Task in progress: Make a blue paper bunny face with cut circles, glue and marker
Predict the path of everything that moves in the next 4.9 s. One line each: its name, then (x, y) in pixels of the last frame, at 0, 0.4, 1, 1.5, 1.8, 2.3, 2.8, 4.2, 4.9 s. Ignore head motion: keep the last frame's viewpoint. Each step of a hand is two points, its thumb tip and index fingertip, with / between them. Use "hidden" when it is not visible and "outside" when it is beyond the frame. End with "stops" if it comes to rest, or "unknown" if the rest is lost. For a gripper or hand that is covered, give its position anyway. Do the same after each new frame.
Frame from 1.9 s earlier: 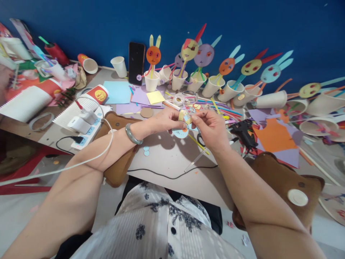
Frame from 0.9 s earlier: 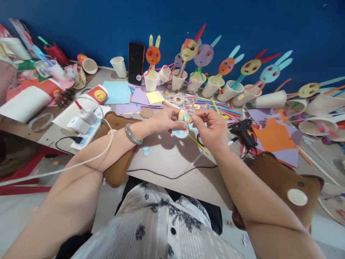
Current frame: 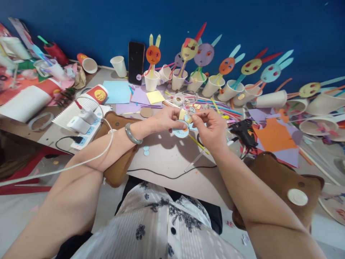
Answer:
blue paper bunny face with yellow ears: (181, 129) (181, 130) (180, 129) (180, 128) (180, 128) (180, 128) (187, 120) (188, 123) (188, 123)
left hand: (187, 129)/(185, 123) (187, 128)/(188, 124) (187, 125)/(187, 124) (185, 123)/(185, 124) (184, 122)/(184, 123) (185, 122)/(183, 122) (184, 115)/(185, 116) (187, 122)/(184, 123) (186, 122)/(185, 123)
right hand: (191, 115)/(193, 120) (190, 116)/(192, 119) (190, 115)/(192, 120) (184, 122)/(189, 125) (185, 122)/(189, 125) (184, 120)/(189, 125) (189, 121)/(192, 118) (192, 123)/(195, 125) (193, 126)/(195, 125)

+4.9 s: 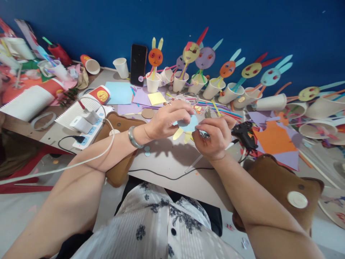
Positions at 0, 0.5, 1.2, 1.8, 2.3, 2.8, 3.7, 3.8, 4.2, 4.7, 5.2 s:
blue paper bunny face with yellow ears: (189, 124) (189, 125) (187, 123) (189, 125) (186, 117) (179, 128) (179, 131) stops
right hand: (195, 127)/(196, 126) (195, 128)/(194, 127) (193, 126)/(195, 125) (195, 126)/(195, 128) (188, 119)/(193, 127) (182, 124)/(189, 130) (193, 120)/(194, 122) (194, 120)/(195, 122) (189, 122)/(191, 123) (188, 123)/(190, 126) (192, 123)/(192, 123)

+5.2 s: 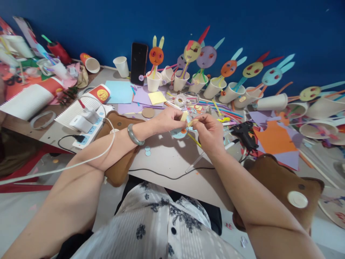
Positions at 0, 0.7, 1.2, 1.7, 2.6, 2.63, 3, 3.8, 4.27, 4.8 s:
left hand: (187, 126)/(185, 127) (186, 120)/(182, 123) (185, 122)/(179, 123) (186, 122)/(180, 123) (186, 123)/(179, 123) (186, 123)/(179, 123) (186, 124)/(179, 124) (188, 123)/(182, 124) (186, 120)/(182, 122) (194, 109)/(181, 119)
right hand: (193, 122)/(192, 123) (185, 123)/(188, 126) stops

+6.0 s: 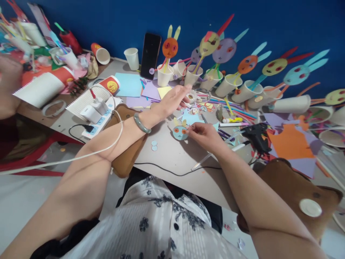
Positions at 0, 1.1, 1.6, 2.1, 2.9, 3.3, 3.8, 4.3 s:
left hand: (192, 79)/(188, 94) (190, 85)/(190, 97) (191, 98)/(188, 102) (190, 108)/(188, 111) (187, 111)/(186, 114) (187, 116)/(184, 118) (181, 122)/(179, 124) (182, 124)/(179, 125)

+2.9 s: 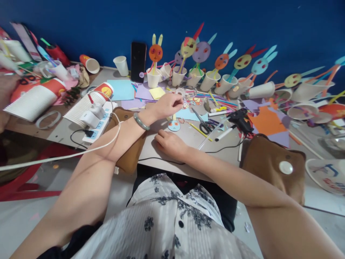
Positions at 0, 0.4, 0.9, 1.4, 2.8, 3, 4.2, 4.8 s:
left hand: (180, 106)/(179, 109) (180, 110)/(178, 113) (176, 116)/(174, 118) (177, 118)/(174, 119) (182, 141)/(186, 142) (182, 143)/(183, 143) (184, 151)/(190, 141) (185, 152)/(187, 144)
right hand: (157, 141)/(157, 142) (181, 138)/(181, 140) (160, 148)/(155, 146) (178, 146)/(171, 145) (205, 134)/(208, 136) (208, 136)/(212, 137) (205, 130)/(207, 134) (222, 115)/(219, 116)

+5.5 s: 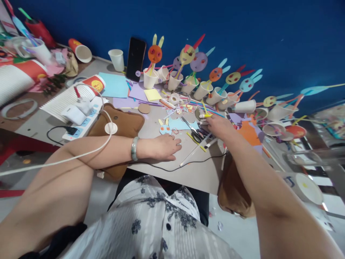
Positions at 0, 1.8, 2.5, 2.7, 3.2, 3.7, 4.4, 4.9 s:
black hot glue gun: hidden hidden (237, 124) (232, 129) (228, 129) stops
white marker with pink cap: hidden hidden hidden hidden hidden (219, 126) (215, 136) (271, 134)
left hand: (174, 157)/(176, 149) (174, 156)/(175, 149) (175, 156)/(176, 149) (174, 156)/(175, 149) (174, 157)/(176, 149) (182, 155)/(179, 147) (197, 141)/(184, 149) (192, 156)/(180, 158)

